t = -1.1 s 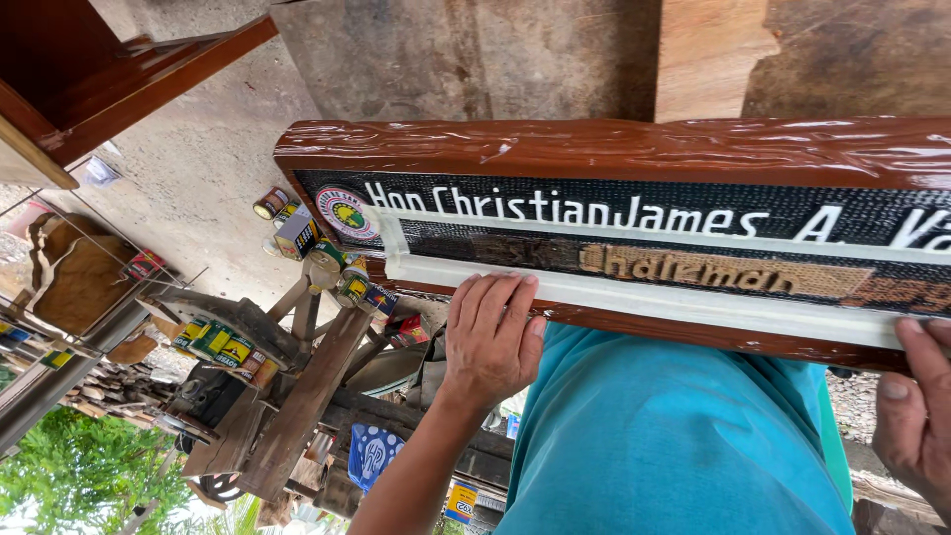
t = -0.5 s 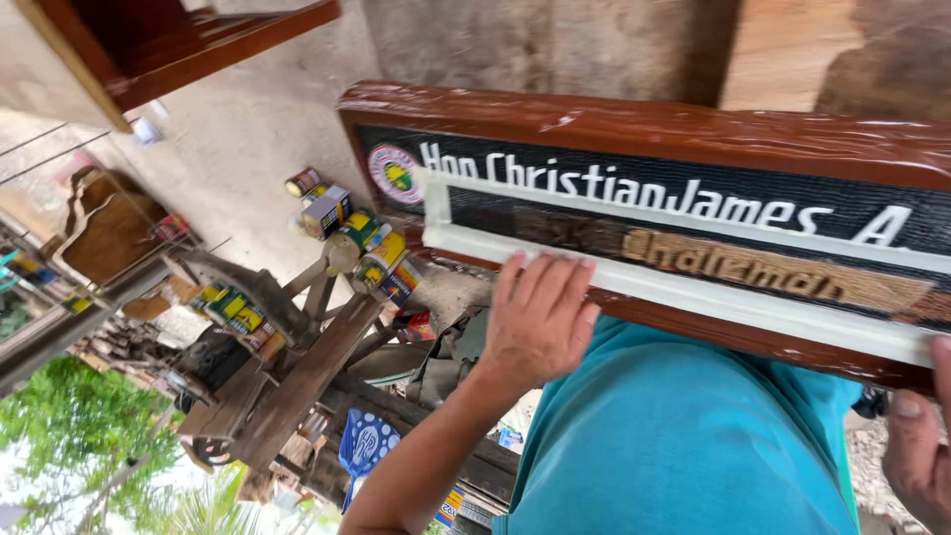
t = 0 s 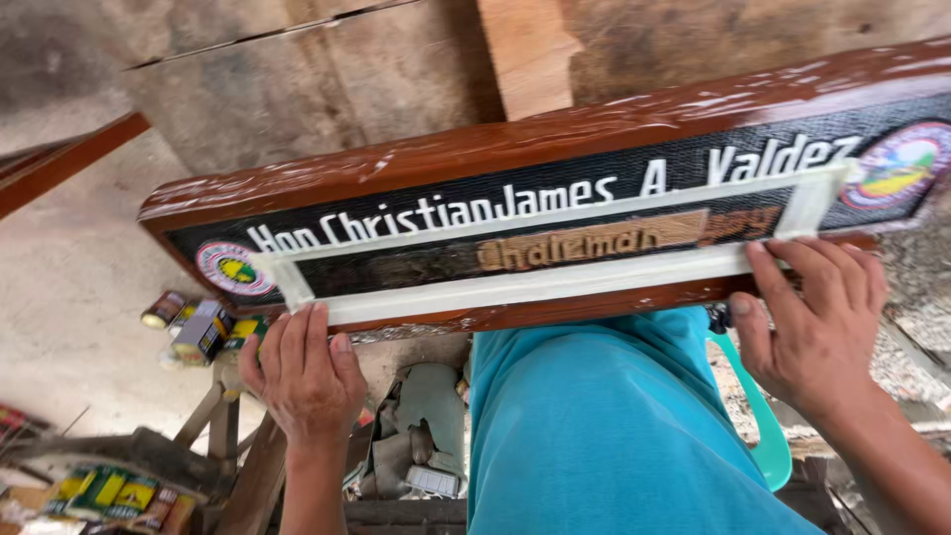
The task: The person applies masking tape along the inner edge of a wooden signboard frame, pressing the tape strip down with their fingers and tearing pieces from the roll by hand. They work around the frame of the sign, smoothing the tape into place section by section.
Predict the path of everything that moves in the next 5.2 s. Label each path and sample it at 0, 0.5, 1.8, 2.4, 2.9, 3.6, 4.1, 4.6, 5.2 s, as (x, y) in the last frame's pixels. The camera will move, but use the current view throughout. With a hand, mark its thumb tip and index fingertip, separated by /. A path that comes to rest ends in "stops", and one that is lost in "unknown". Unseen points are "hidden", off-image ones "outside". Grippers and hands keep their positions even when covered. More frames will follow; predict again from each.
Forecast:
left hand: (338, 333)/(324, 304) (363, 326)/(354, 296) (315, 250)/(329, 218) (309, 230)/(330, 206) (266, 246)/(267, 223) outside unknown
right hand: (741, 291)/(753, 247) (713, 296)/(732, 245) (812, 165)/(844, 119) (813, 146)/(818, 113) (914, 184)/(921, 145) (782, 194)/(782, 181) outside (915, 121)/(903, 97) (880, 157)/(872, 151)

